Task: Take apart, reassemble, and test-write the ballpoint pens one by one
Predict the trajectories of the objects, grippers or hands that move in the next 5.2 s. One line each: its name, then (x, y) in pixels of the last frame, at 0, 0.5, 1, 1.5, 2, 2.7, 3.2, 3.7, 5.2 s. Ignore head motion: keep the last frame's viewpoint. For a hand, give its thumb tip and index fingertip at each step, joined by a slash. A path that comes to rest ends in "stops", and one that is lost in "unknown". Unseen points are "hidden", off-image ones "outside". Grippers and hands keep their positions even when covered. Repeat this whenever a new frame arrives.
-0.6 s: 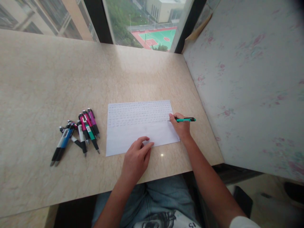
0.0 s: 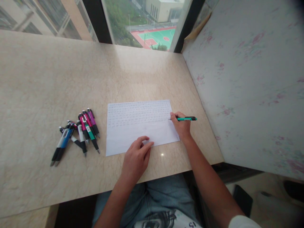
green ballpoint pen: (184, 119) (184, 119) (184, 119) (186, 118) (185, 118) (185, 118) (189, 120) (173, 132) (205, 125)
right hand: (172, 114)/(174, 121) (172, 114)/(174, 122) (172, 114)/(174, 122) (174, 113)/(175, 121) (173, 113)/(175, 122) (175, 113)/(177, 122) (182, 114)/(178, 118) (168, 129)/(178, 116) (206, 127)/(205, 125)

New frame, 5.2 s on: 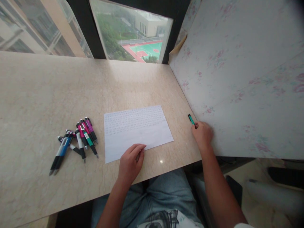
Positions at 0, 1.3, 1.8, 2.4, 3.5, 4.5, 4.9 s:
green ballpoint pen: (90, 141) (90, 141) (90, 141) (90, 141) (130, 154) (129, 159) (130, 154)
silver pen tip cone: (97, 156) (97, 156) hidden hidden (149, 154) stops
black rubber pen grip: (94, 150) (94, 150) (94, 150) (94, 150) (145, 154) (145, 156) (145, 152)
left hand: (143, 151)/(147, 148) (142, 152)/(146, 149) (98, 157)/(97, 156) (99, 155)/(89, 153) (141, 153)/(142, 153) (142, 158)/(142, 156) (140, 152)/(142, 152)
right hand: (195, 126)/(195, 125) (196, 123)/(200, 123) (171, 137)/(173, 140) (172, 139)/(173, 141) (150, 153)/(152, 161) (149, 150)/(152, 163) (150, 153)/(148, 157)

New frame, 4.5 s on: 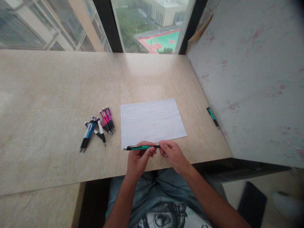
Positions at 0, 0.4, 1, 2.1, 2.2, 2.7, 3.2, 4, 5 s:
green ballpoint pen: (142, 148) (142, 143) (141, 144) (138, 140) stops
silver pen tip cone: (160, 143) (161, 143) (160, 142) (161, 137) (163, 135) (158, 122) (149, 117) (148, 120) (148, 120)
black rubber pen grip: (156, 146) (156, 143) (155, 142) (151, 139) (151, 139) (151, 140) (150, 140) (151, 140) (150, 121)
left hand: (154, 147)/(154, 146) (152, 142)/(153, 142) (151, 143)/(151, 141) (147, 141)/(146, 139) (147, 141)/(146, 139) (145, 141)/(146, 140) (145, 141)/(146, 140) (142, 140)/(143, 138) (142, 140)/(143, 138)
right hand: (161, 142)/(163, 154) (162, 144)/(160, 148) (160, 142)/(160, 138) (163, 140)/(162, 139) (164, 137)/(163, 136) (161, 124)/(157, 124) (152, 119)/(147, 116) (156, 141)/(155, 141) (161, 129)/(159, 138)

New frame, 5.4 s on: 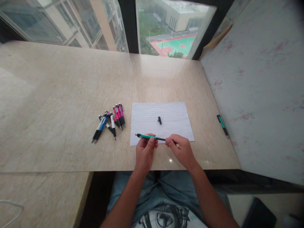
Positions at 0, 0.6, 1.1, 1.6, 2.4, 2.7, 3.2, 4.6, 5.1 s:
green ballpoint pen: (147, 137) (148, 137) (148, 137) (146, 137) (146, 137) (143, 137) (141, 138) (144, 137) (144, 137)
black plastic pen tube: (161, 139) (162, 141) (163, 139) (160, 138) (163, 138) (166, 140) (172, 131) (162, 121) (162, 121)
small metal pen spring: hidden hidden hidden hidden hidden hidden (163, 140) (175, 133) (164, 120)
left hand: (154, 139)/(153, 137) (154, 138)/(155, 138) (153, 138)/(154, 137) (153, 138)/(153, 137) (152, 138)/(153, 137) (147, 138)/(148, 137) (146, 138)/(148, 137) (151, 137)/(150, 136) (151, 138)/(151, 136)
right hand: (167, 140)/(167, 147) (164, 144)/(163, 145) (165, 142)/(165, 137) (165, 139)/(164, 142) (167, 140)/(166, 142) (171, 143)/(169, 142) (175, 133)/(173, 131) (176, 134)/(175, 135) (165, 120)/(165, 124)

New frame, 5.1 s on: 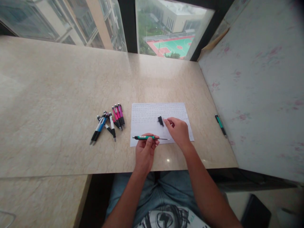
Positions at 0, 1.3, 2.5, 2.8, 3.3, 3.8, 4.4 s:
green ballpoint pen: (145, 137) (151, 136) (152, 136) (165, 128) (172, 119) (172, 119) (157, 136)
thin black ink refill: (159, 139) (166, 123) stops
small white pen clicker piece: hidden (162, 139) (169, 121) stops
left hand: (152, 138)/(152, 136) (158, 137)/(156, 135) (160, 139)/(155, 135) (162, 140)/(159, 135) (161, 140)/(160, 138) (160, 140)/(160, 138) (159, 139)/(157, 140)
right hand: (166, 120)/(165, 125) (167, 132)/(162, 134) (163, 143)/(158, 138) (170, 135)/(168, 133) (183, 132)/(181, 137) (176, 125)/(177, 123) (163, 145)/(162, 143)

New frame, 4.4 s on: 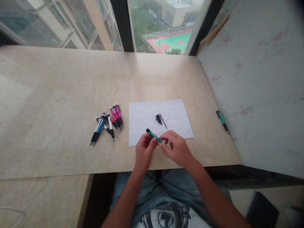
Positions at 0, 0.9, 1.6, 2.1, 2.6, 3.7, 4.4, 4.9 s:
green ballpoint pen: (154, 136) (148, 134) (148, 136) (151, 136) (149, 136) (146, 136) stops
thin black ink refill: (163, 122) (163, 122) (163, 122) (163, 122) (163, 122) (163, 122) (170, 145) (159, 140)
small white pen clicker piece: (166, 119) (163, 131) (157, 139) (161, 140) (158, 141) hidden hidden hidden
left hand: (157, 138)/(155, 140) (150, 136)/(149, 136) (150, 137)/(149, 136) (154, 137)/(153, 136) (151, 137)/(151, 135) stops
right hand: (161, 144)/(159, 142) (165, 133)/(163, 133) (162, 139)/(160, 138) (163, 139)/(163, 137) (162, 142)/(160, 141) (167, 126)/(168, 127) (182, 147)/(180, 148) (171, 144)/(168, 141)

